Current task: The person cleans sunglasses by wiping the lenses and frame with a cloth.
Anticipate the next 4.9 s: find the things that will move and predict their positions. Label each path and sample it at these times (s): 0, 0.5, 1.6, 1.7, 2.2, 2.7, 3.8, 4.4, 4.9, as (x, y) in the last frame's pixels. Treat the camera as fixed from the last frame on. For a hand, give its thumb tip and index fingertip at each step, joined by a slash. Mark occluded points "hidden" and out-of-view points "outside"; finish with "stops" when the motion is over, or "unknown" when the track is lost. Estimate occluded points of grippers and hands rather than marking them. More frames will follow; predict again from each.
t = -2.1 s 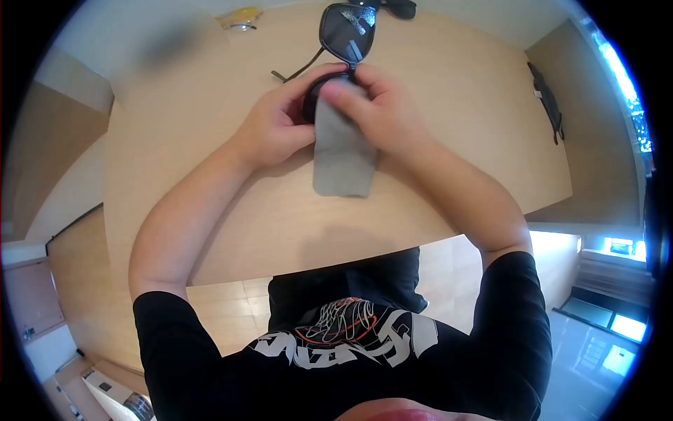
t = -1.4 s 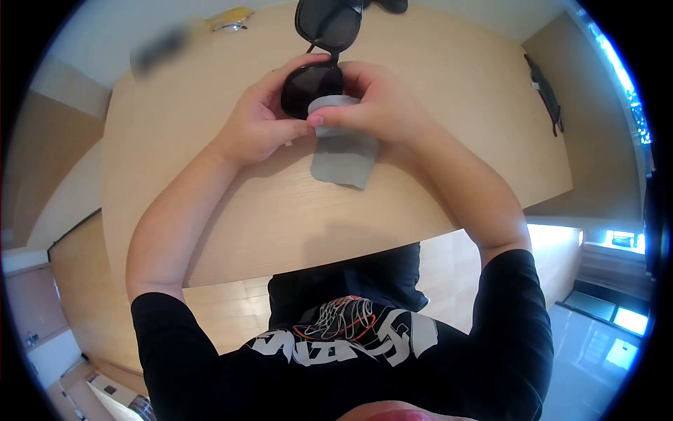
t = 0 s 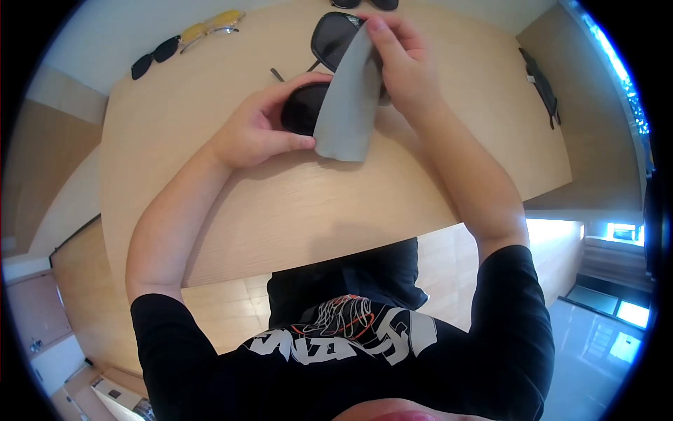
large black sunglasses: (326, 74) (331, 63) (330, 81) (332, 81) (333, 81) (332, 83) (338, 83) (335, 86) (309, 53)
grey cleaning cloth: (349, 101) (342, 100) (328, 104) (329, 113) (327, 113) (331, 102) (331, 117) (341, 108) (394, 67)
left hand: (311, 147)/(332, 80) (310, 149)/(332, 84) (315, 153)/(335, 96) (317, 151)/(336, 97) (318, 151)/(338, 103) (310, 155)/(332, 106) (301, 125)/(328, 84) (298, 117)/(327, 82) (294, 106)/(302, 54)
right hand: (369, 25)/(362, 22) (364, 41)/(374, 23) (341, 36)/(368, 33) (335, 38)/(363, 34) (332, 42)/(367, 32) (362, 24)/(370, 38) (361, 44)/(366, 32) (399, 19)/(377, 20) (473, 7)/(442, 9)

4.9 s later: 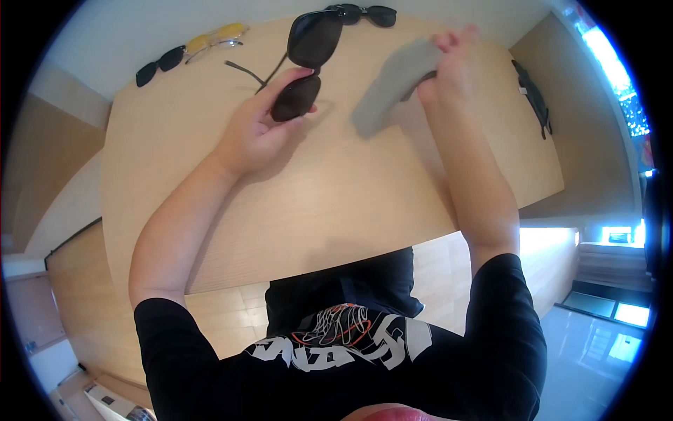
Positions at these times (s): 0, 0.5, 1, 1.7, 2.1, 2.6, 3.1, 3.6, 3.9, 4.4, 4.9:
large black sunglasses: (314, 71) (288, 45) (286, 39) (322, 62) (328, 71) (328, 73) (345, 92) (337, 102) (325, 91) (276, 111) (269, 116)
grey cleaning cloth: (392, 84) (336, 123) (355, 67) (316, 118) (309, 123) (353, 77) (378, 60) (399, 92) (387, 96) (334, 155) (339, 67)
left hand: (299, 121)/(308, 71) (290, 118)/(286, 51) (290, 113)/(283, 49) (313, 132)/(316, 65) (316, 135)/(325, 73) (314, 147)/(325, 80) (315, 165)/(337, 93) (301, 155)/(323, 103) (291, 137)/(308, 86) (235, 59)/(251, 60) (232, 67)/(239, 59)
right hand: (467, 26)/(438, 28) (341, 102)/(340, 84) (364, 48)/(364, 40) (312, 122)/(334, 113) (309, 122)/(334, 113) (344, 66)/(363, 75) (380, 36)/(385, 50) (397, 45)/(351, 32) (379, 53)/(347, 60) (329, 153)/(310, 143) (378, 47)/(344, 44)

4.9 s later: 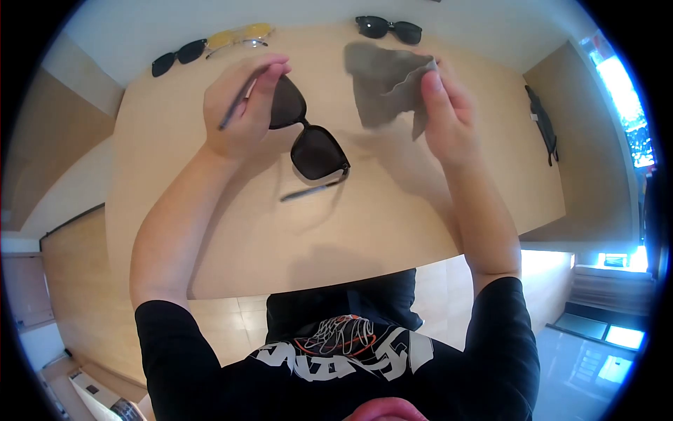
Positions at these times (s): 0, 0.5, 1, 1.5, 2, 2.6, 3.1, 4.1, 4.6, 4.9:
large black sunglasses: (306, 124) (292, 115) (301, 101) (310, 79) (312, 78) (309, 75) (299, 64) (303, 69) (327, 68) (365, 97)
grey cleaning cloth: (387, 86) (315, 148) (337, 145) (346, 131) (363, 119) (395, 92) (380, 91) (420, 92) (422, 113) (389, 157)
left hand: (275, 68)/(281, 60) (260, 54)/(270, 52) (262, 48)/(276, 44) (312, 107)/(342, 94) (319, 109)/(341, 94) (316, 118)/(335, 87) (314, 106)/(327, 79) (316, 115)/(329, 81) (303, 112)/(336, 79) (311, 110)/(349, 97)
right hand: (427, 73)/(394, 64) (369, 161)/(339, 158) (356, 146)/(351, 129) (363, 131)/(360, 115) (390, 114)/(393, 94) (425, 92)/(428, 72) (414, 99)/(418, 80) (453, 102)/(471, 76) (418, 90)/(408, 78) (356, 120)/(356, 115)

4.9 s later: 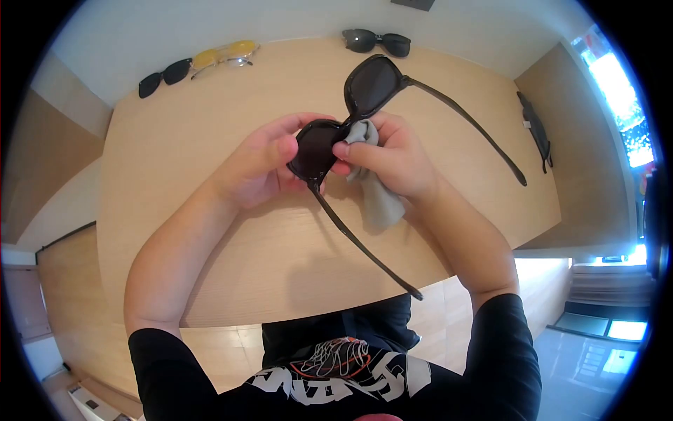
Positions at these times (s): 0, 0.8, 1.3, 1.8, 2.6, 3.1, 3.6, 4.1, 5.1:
large black sunglasses: (347, 122) (273, 163) (266, 181) (293, 221) (292, 241) (288, 240) (285, 238) (289, 219) (299, 233)
grey cleaning cloth: (374, 184) (377, 179) (365, 150) (324, 182) (315, 210) (313, 211) (311, 206) (322, 174) (330, 189)
left hand: (288, 143)/(332, 121) (202, 93)/(236, 82) (240, 104)/(267, 92) (301, 137)/(306, 126) (307, 162)/(318, 151) (303, 168)/(319, 154) (296, 168)/(309, 153) (292, 146)/(302, 134) (296, 168)/(327, 141)
right hand: (339, 147)/(339, 140) (351, 162)/(352, 153) (363, 131)/(351, 117) (320, 165)/(322, 139) (298, 185)/(305, 140) (301, 200)/(298, 157) (300, 205)/(303, 156) (310, 168)/(319, 143) (314, 153)/(301, 150)

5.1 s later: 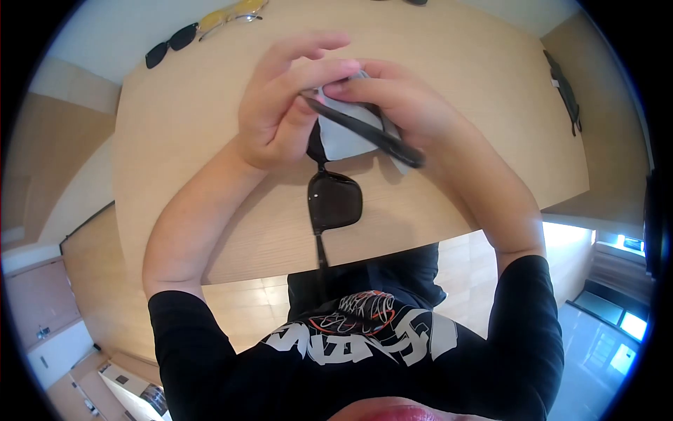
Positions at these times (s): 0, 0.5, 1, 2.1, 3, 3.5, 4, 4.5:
large black sunglasses: (322, 167) (317, 165) (305, 151) (300, 142) (312, 150) (288, 146) (243, 117) (231, 90)
grey cleaning cloth: (355, 124) (368, 125) (342, 137) (363, 107) (365, 137) (376, 145) (366, 146) (344, 151)
left hand: (315, 93)/(349, 67) (299, 85)/(335, 66) (253, 43)/(290, 35) (247, 44)/(276, 28) (302, 50)/(311, 43) (249, 51)/(271, 38) (146, 29)/(185, 16) (133, 19)/(168, 13)
right hand: (335, 85)/(321, 85) (351, 86)/(327, 91) (322, 141)/(328, 123) (348, 91)/(365, 86) (335, 143)/(334, 106) (347, 137)/(334, 132) (353, 154)/(351, 131) (326, 160)/(347, 135)

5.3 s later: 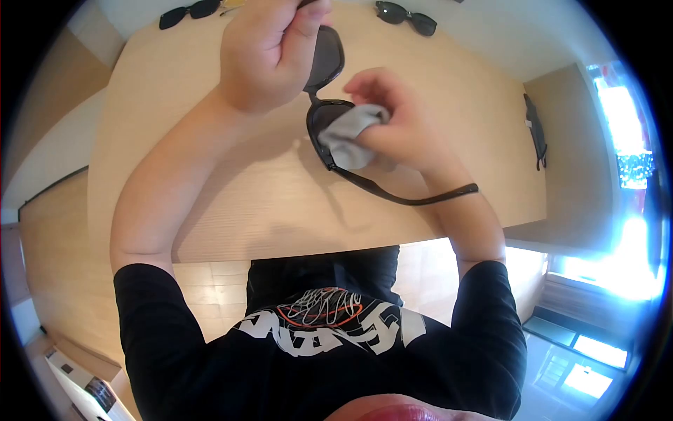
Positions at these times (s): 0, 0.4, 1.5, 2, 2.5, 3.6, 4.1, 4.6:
large black sunglasses: (313, 97) (325, 108) (325, 108) (323, 99) (328, 101) (320, 101) (306, 77) (306, 85)
grey cleaning cloth: (352, 135) (344, 139) (340, 150) (350, 140) (362, 133) (359, 144) (428, 76) (354, 136)
left hand: outside/(324, 7) (336, 19)/(339, 25) (336, 23)/(338, 26) (327, 13)/(329, 22) (328, 15)/(329, 21) (324, 12)/(326, 19) outside/(293, 0) outside/(299, 5)
right hand: (349, 131)/(350, 96) (340, 141)/(350, 111) (331, 159)/(343, 116) (343, 136)/(354, 104) (351, 121)/(358, 100) (351, 144)/(354, 119) (442, 70)/(433, 56) (352, 155)/(339, 123)

